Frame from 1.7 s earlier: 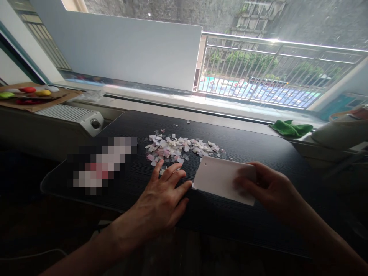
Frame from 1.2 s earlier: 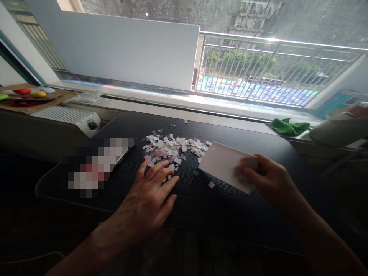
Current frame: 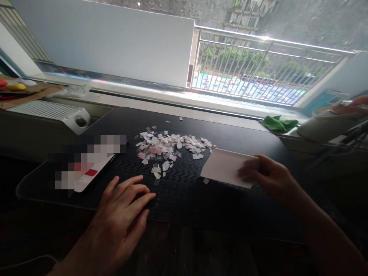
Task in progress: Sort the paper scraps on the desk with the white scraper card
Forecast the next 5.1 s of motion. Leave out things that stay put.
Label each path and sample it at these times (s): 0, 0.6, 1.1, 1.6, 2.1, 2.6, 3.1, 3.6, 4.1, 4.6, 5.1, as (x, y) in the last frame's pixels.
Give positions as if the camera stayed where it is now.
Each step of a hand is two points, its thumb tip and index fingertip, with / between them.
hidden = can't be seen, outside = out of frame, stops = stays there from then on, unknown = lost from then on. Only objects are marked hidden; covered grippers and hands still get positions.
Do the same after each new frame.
white scraper card: (229, 168) (234, 193) (242, 203) (217, 184) (188, 162) (191, 162) (198, 157) (200, 155) (193, 151) (207, 161) (216, 172)
left hand: (143, 211)/(156, 198) (146, 214)/(158, 200) (150, 214)/(166, 202) (162, 218)/(168, 219) (158, 230)/(156, 236) (152, 199)/(161, 192) (141, 188)/(150, 182) stops
right hand: (242, 169)/(245, 166) (243, 188)/(244, 189) (253, 195)/(250, 194) (227, 177)/(227, 177) (196, 158)/(199, 155) (198, 161)/(200, 157) (206, 157)/(208, 153) (208, 155)/(209, 151) (201, 150)/(202, 146) (216, 160)/(216, 156) (222, 165)/(224, 164)

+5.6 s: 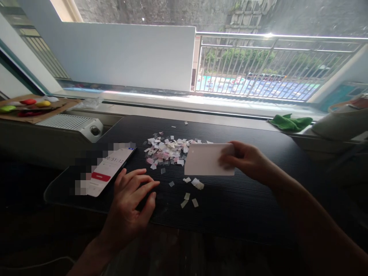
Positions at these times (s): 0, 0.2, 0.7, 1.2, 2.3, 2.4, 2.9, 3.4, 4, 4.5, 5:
white scraper card: (209, 159) (209, 154) (205, 161) (197, 178) (239, 199) (241, 202) (232, 184) (228, 195) (249, 207) (236, 206) (224, 170)
left hand: (151, 193)/(160, 186) (151, 193)/(159, 186) (151, 194)/(159, 186) (152, 193)/(159, 186) (202, 237)/(208, 230) (202, 238)/(210, 231) (203, 242)/(209, 235) (197, 241)/(204, 234) (205, 251)/(214, 240) (203, 250)/(213, 239) (177, 241)/(191, 234)
right hand: (220, 159)/(222, 156) (215, 153)/(217, 150) (215, 158)/(216, 155) (210, 171)/(208, 165) (244, 194)/(246, 192) (246, 197)/(247, 195) (244, 184)/(248, 181) (236, 189)/(239, 186) (257, 201)/(260, 198) (245, 202)/(246, 198) (234, 169)/(235, 168)

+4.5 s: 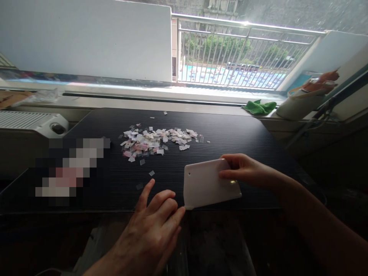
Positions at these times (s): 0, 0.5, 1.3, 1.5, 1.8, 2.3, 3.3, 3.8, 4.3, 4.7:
white scraper card: (212, 183) (201, 153) (164, 168) (169, 167) (163, 179) (168, 190) (175, 152) (184, 148) (216, 157) (211, 166)
left hand: (183, 224)/(191, 214) (157, 222)/(170, 213) (114, 207)/(125, 193) (118, 208)/(128, 195) (120, 209)/(127, 202) (116, 220)/(121, 212) (122, 206)/(128, 193) (125, 203)/(132, 190) (125, 203)/(133, 191) (172, 214)/(185, 203)
right hand: (217, 178)/(220, 175) (208, 152)/(211, 150) (171, 161)/(175, 160) (175, 162)/(179, 161) (169, 171)/(174, 171) (175, 182)/(178, 183) (183, 146)/(184, 146) (189, 148)/(191, 145) (219, 152)/(223, 152) (216, 161)/(219, 160)

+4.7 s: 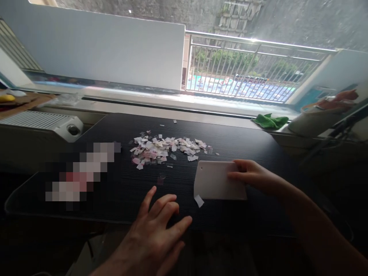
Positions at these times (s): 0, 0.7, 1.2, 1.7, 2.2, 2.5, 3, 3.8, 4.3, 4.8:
white scraper card: (220, 180) (241, 209) (186, 166) (184, 157) (179, 157) (185, 164) (183, 158) (182, 188) (180, 201) (174, 162)
left hand: (178, 232)/(192, 220) (177, 238)/(190, 226) (130, 223)/(142, 204) (127, 219)/(138, 202) (127, 218)/(136, 199) (124, 218)/(135, 199) (126, 217)/(138, 199) (131, 221)/(148, 213) (123, 237)/(136, 227) (120, 230)/(133, 220)
right hand: (226, 176)/(228, 175) (247, 198)/(246, 195) (194, 161)/(196, 158) (189, 160)/(190, 155) (187, 162)/(186, 158) (191, 168)/(191, 163) (191, 158)/(194, 156) (187, 181)/(191, 180) (189, 196)/(189, 195) (181, 160)/(183, 158)

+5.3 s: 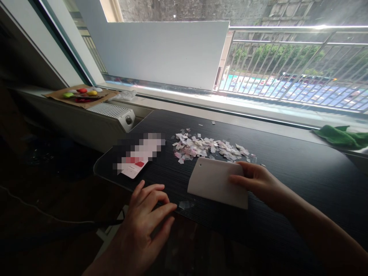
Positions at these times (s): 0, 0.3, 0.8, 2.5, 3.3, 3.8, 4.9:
white scraper card: (219, 182) (215, 191) (214, 206) (203, 143) (195, 143) (194, 139) (234, 142)
pile of paper scraps: (208, 148) (208, 148) (208, 148) (206, 155) (206, 156) (209, 159) (223, 168)
right hand: (225, 179)/(226, 178) (223, 186)/(224, 186) (227, 205)/(226, 204) (219, 144)/(207, 146) (212, 136)/(200, 138) (211, 137)/(199, 137) (253, 147)/(240, 144)

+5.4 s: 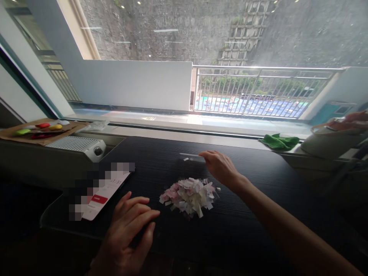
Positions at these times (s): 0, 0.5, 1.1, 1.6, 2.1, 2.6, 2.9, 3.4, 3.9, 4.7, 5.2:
white scraper card: (193, 156) (186, 186) (238, 223) (242, 220) (223, 226) (227, 244) (222, 237) (251, 239) (256, 257) outside outside
left hand: (148, 224)/(159, 217) (180, 255)/(189, 242) (182, 235)/(195, 218) (176, 249)/(190, 237) (168, 249)/(181, 238) (166, 251)/(180, 241) (169, 255)/(185, 240) (185, 260)/(197, 247) outside/(212, 259) (214, 274)/(216, 274) outside/(146, 265)
right hand: (206, 160)/(197, 159) (212, 193)/(199, 188) (258, 224)/(248, 206) (255, 220)/(248, 201) (242, 228)/(232, 206) (245, 237)/(234, 213) (243, 235)/(229, 212) (268, 237)/(252, 214) (276, 252)/(258, 227) outside outside

